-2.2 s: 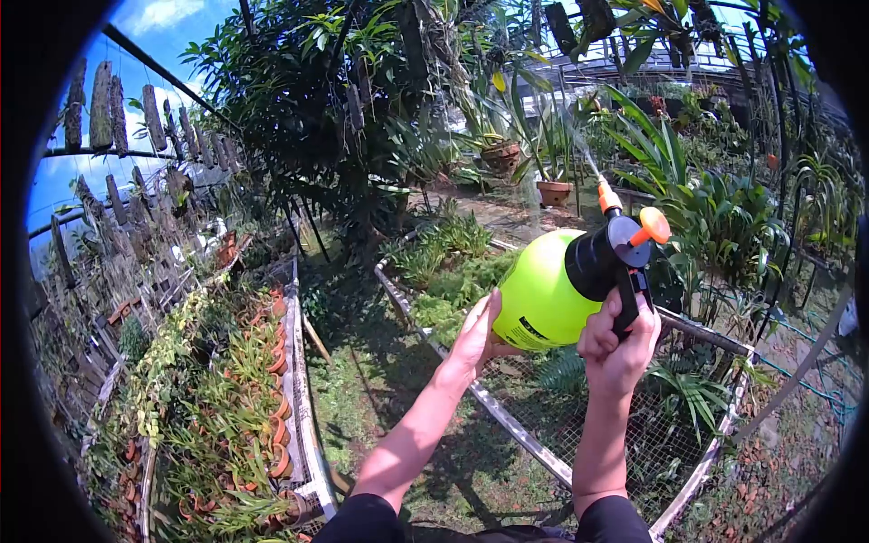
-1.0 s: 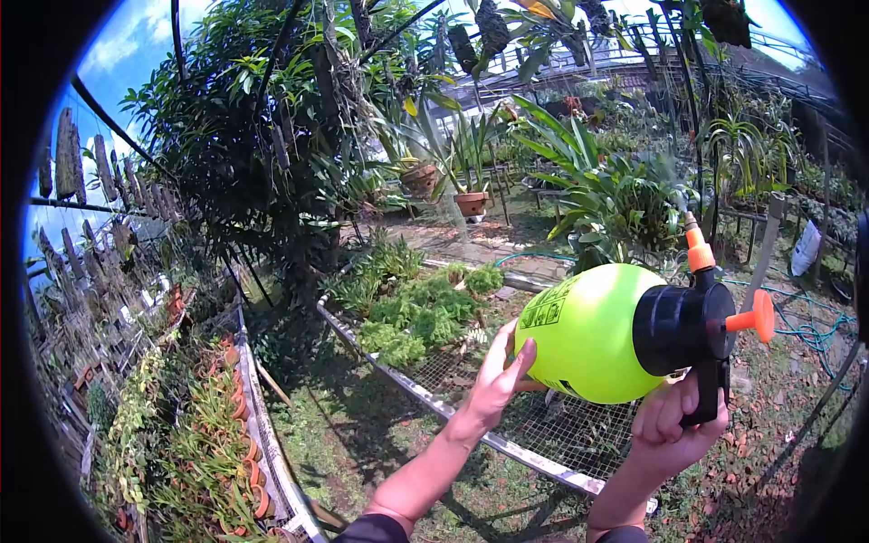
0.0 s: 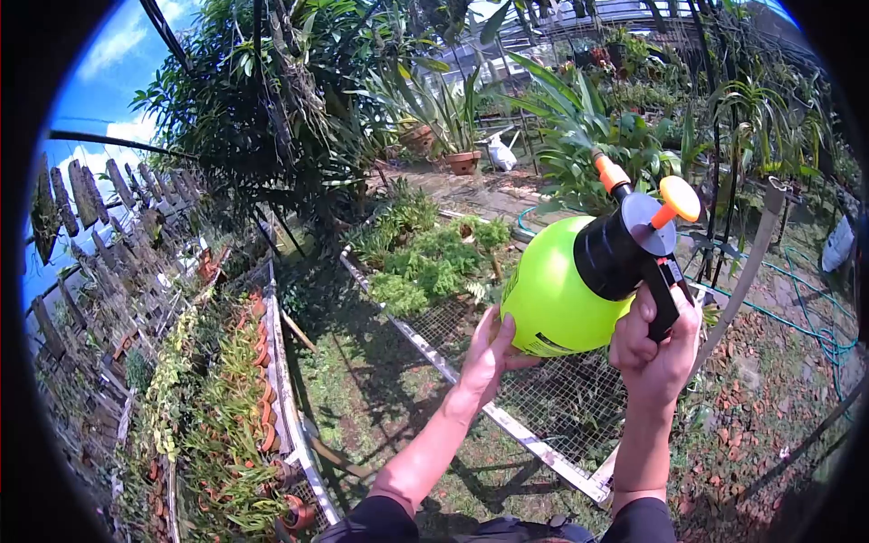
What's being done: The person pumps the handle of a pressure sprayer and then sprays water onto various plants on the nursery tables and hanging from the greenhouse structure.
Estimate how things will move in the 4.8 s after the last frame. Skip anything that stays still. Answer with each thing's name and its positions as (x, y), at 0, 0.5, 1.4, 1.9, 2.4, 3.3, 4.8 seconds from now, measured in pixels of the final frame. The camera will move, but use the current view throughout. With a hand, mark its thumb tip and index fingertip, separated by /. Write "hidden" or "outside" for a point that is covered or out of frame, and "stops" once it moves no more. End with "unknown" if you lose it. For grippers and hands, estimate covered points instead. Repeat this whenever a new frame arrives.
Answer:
lime-green pressure sprayer with black and orange top: (587, 276) (516, 324) (576, 280) (708, 235) (746, 226) (825, 203) hidden
left hand: (510, 312)/(518, 301) (458, 356)/(468, 342) (496, 331)/(485, 309) (608, 310)/(568, 282) (643, 311)/(588, 284) (771, 294)/(702, 262) unknown
right hand: (683, 286)/(644, 314) (592, 336)/(562, 354) (698, 290)/(654, 326) (812, 236)/(786, 262) (836, 232)/(818, 260) unknown

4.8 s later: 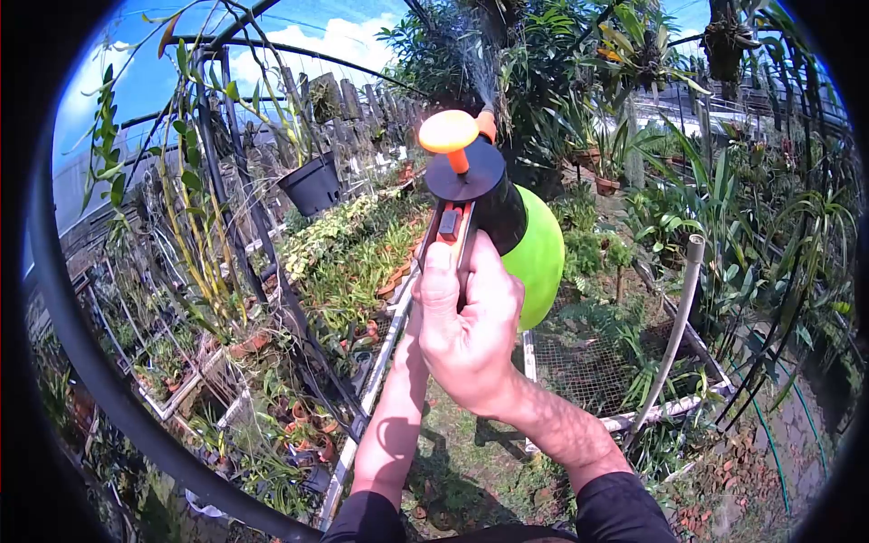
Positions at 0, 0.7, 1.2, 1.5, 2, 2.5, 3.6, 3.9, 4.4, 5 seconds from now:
lime-green pressure sprayer with black and orange top: (502, 224) (454, 218) (469, 240) (516, 263) (527, 436) (551, 459) (605, 232) (597, 218) (580, 191) (549, 176)
left hand: (424, 256)/(456, 252) (407, 271)/(444, 267) (417, 294)/(452, 292) (449, 317)/(480, 317) (495, 445)/(510, 451) (519, 468)/(534, 478) (570, 254)/(579, 263) (565, 229)/(571, 241) (550, 205)/(555, 215) (510, 199)/(511, 197)
right hand: (426, 253)/(429, 258) (321, 270)/(334, 272) (358, 301)/(373, 300) (474, 320)/(460, 317) (545, 418)/(532, 436) (576, 431)/(564, 447) (627, 219)/(616, 229) (623, 195)/(612, 204) (594, 173)/(584, 181) (580, 175)/(564, 184)

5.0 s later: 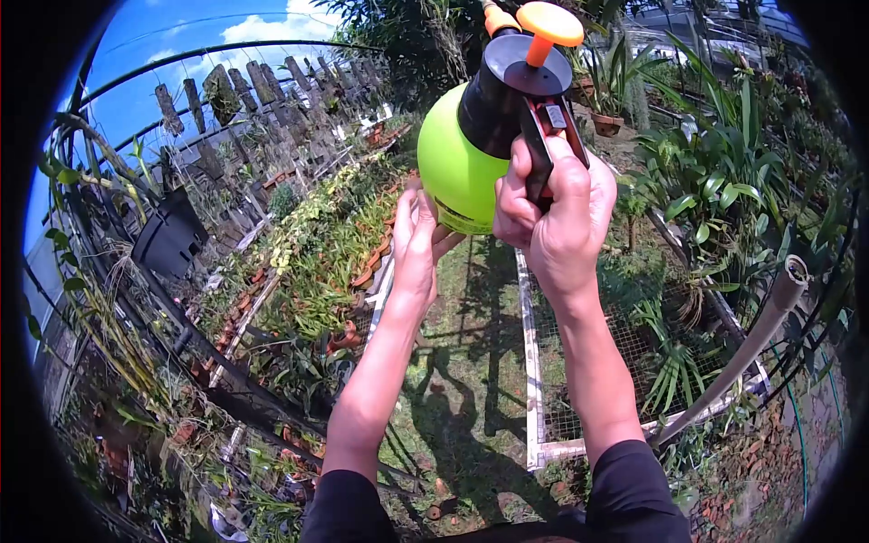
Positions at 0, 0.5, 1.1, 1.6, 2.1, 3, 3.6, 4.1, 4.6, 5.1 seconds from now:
lime-green pressure sprayer with black and orange top: (486, 138) (484, 339) (513, 504) (555, 530) outside outside (660, 542) (725, 341) (690, 225) (583, 202)
left hand: (422, 195)/(435, 184) (453, 358)/(472, 353) (484, 504)/(494, 508) (518, 522)/(530, 522) outside outside/(608, 526) (574, 491)/(619, 443) (637, 352)/(661, 327) (632, 253)/(656, 239) (547, 241)/(578, 238)
right hand: (554, 135)/(511, 167) (484, 355)/(465, 363) (519, 508)/(504, 518) outside outside unknown

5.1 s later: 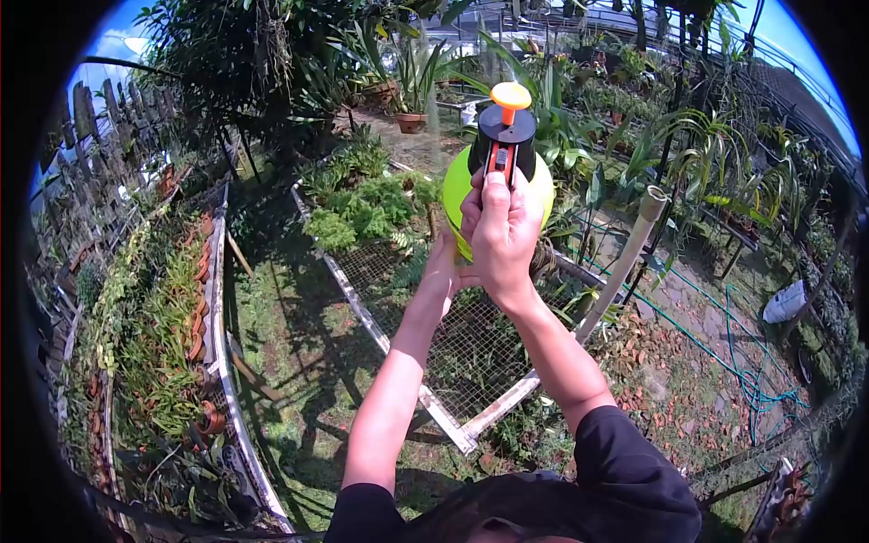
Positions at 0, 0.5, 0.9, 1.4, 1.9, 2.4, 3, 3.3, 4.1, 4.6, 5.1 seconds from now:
lime-green pressure sprayer with black and orange top: (496, 179) (525, 206) (567, 208) (649, 162) (749, 217) (787, 239) (796, 213) (800, 204) (715, 284) (742, 349) (679, 423)
left hand: (443, 226)/(459, 219) (480, 237)/(497, 236) (517, 236)/(534, 237) (565, 187)/(578, 182) (671, 230)/(672, 232) (726, 260)/(703, 245) (733, 224)/(718, 211) (744, 215)/(718, 194) (631, 336)/(603, 315) (672, 385)/(653, 361) (634, 451)/(624, 433)
right hand: (492, 174)/(477, 192) (541, 189)/(518, 195) (610, 198)/(584, 200) (677, 186)/(643, 181) (816, 240)/(794, 225) (842, 273)/(827, 263) (845, 251)/(833, 245) (851, 239)/(839, 234) (800, 287)/(783, 299) (802, 363)/(785, 370) (730, 444)/(710, 455)

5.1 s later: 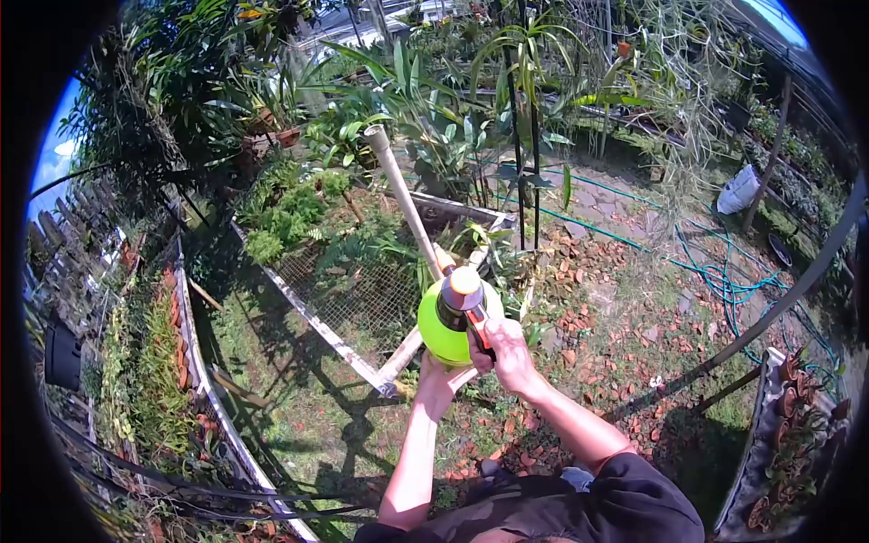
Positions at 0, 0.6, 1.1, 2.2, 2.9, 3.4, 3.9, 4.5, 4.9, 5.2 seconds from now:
lime-green pressure sprayer with black and orange top: (456, 315) (593, 441) (672, 351) (664, 283) (677, 291) (663, 294) (617, 293) (609, 245) (607, 234) (620, 228)
left hand: (438, 351)/(444, 338) (572, 432)/(594, 431) (652, 357)/(663, 369) (660, 282)/(654, 287) (672, 281)/(669, 284) (659, 278)/(655, 283) (620, 270)/(617, 279) (602, 239)/(598, 246) (603, 216)/(602, 231) (606, 215)/(606, 234)
right hand: (480, 327)/(473, 342) (613, 435)/(613, 449) (662, 377)/(662, 365) (658, 235)/(667, 243) (661, 237)/(664, 248) (640, 248)/(638, 255) (600, 240)/(602, 249) (580, 188)/(582, 198) (578, 199)/(580, 206) (580, 181)/(577, 180)

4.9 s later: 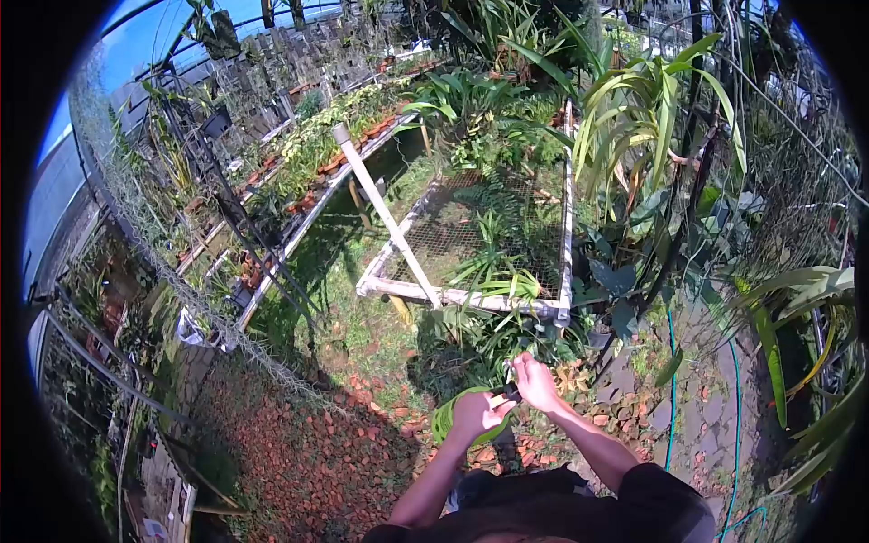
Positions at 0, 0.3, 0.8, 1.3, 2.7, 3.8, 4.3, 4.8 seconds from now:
lime-green pressure sprayer with black and orange top: (474, 414) (487, 434) (484, 439) (477, 437) (408, 379) (448, 376) (500, 384) (496, 384)
left hand: (511, 407)/(488, 410) (521, 413)/(493, 420) (520, 417)/(500, 421) (515, 411)/(490, 418) (443, 381)/(444, 377) (481, 374)/(475, 371) (533, 373)/(514, 373) (530, 373)/(513, 370)
right hand: (518, 359)/(519, 370) (544, 351)/(544, 345) (540, 368)/(538, 364) (532, 350)/(529, 354) (466, 349)/(466, 347) (501, 326)/(496, 326) (537, 333)/(531, 335) (532, 329)/(528, 330)

